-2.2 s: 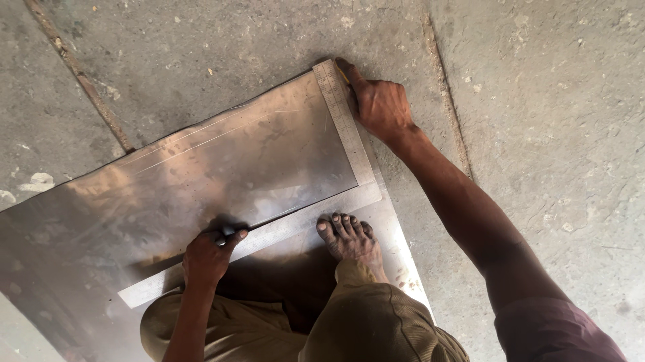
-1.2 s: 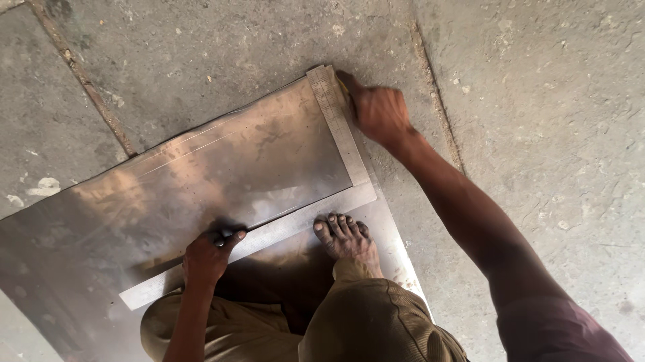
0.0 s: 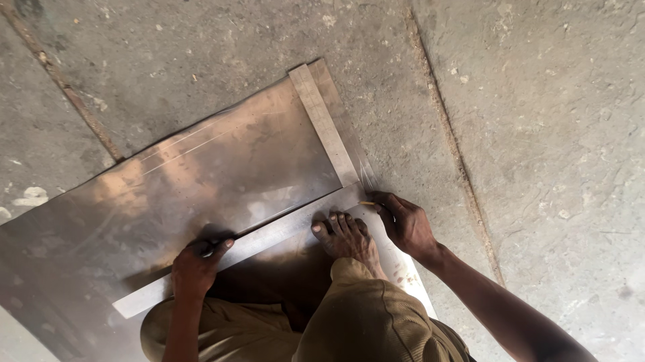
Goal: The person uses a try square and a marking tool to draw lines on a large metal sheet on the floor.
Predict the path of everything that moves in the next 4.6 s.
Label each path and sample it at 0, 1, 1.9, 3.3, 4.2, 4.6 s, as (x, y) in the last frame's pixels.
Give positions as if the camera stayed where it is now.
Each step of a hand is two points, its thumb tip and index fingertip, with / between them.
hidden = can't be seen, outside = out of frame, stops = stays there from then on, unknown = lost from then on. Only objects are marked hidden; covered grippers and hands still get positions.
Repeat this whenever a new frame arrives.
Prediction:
steel L-shaped try square: (284, 228) (280, 227) (280, 227) (263, 192) (269, 184) (289, 176)
small yellow marking tool: (370, 204) (370, 212) (358, 169) (341, 189) (344, 179) (259, 215)
left hand: (230, 243)/(211, 246) (229, 241)/(208, 246) (231, 240)/(212, 245) (183, 246)/(167, 219) (161, 254)/(145, 231) (174, 243)/(157, 228)
right hand: (378, 207)/(372, 195) (377, 209)/(370, 202) (357, 163)/(347, 144) (344, 198)/(342, 165) (348, 184)/(346, 153) (265, 216)/(253, 214)

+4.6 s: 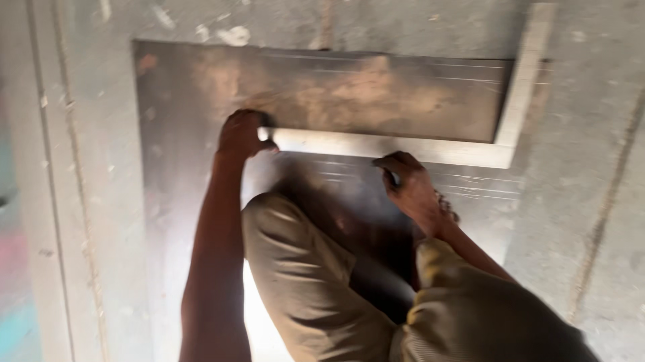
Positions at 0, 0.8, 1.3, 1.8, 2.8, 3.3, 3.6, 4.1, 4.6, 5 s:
steel L-shaped try square: (423, 151) (423, 151) (421, 151) (420, 150) (418, 150) (417, 150) (424, 151) (423, 149) (372, 148) (218, 149)
small yellow marking tool: (383, 167) (348, 163) (345, 161) (345, 168) (336, 163) (335, 158) (333, 183) (330, 158) (361, 151) (331, 171)
left hand: (275, 151)/(270, 130) (283, 156)/(272, 132) (283, 156)/(273, 132) (283, 156)/(273, 131) (282, 156)/(271, 129) (282, 156)/(272, 133) (283, 156)/(273, 130) (284, 156)/(272, 129) (248, 152)/(248, 119) (219, 138)/(189, 138)
right hand: (387, 171)/(379, 163) (350, 169)/(347, 159) (355, 168)/(345, 159) (350, 175)/(344, 168) (338, 171)/(335, 162) (342, 167)/(336, 160) (342, 191)/(333, 181) (336, 164)/(331, 158) (363, 157)/(359, 152) (338, 183)/(329, 169)

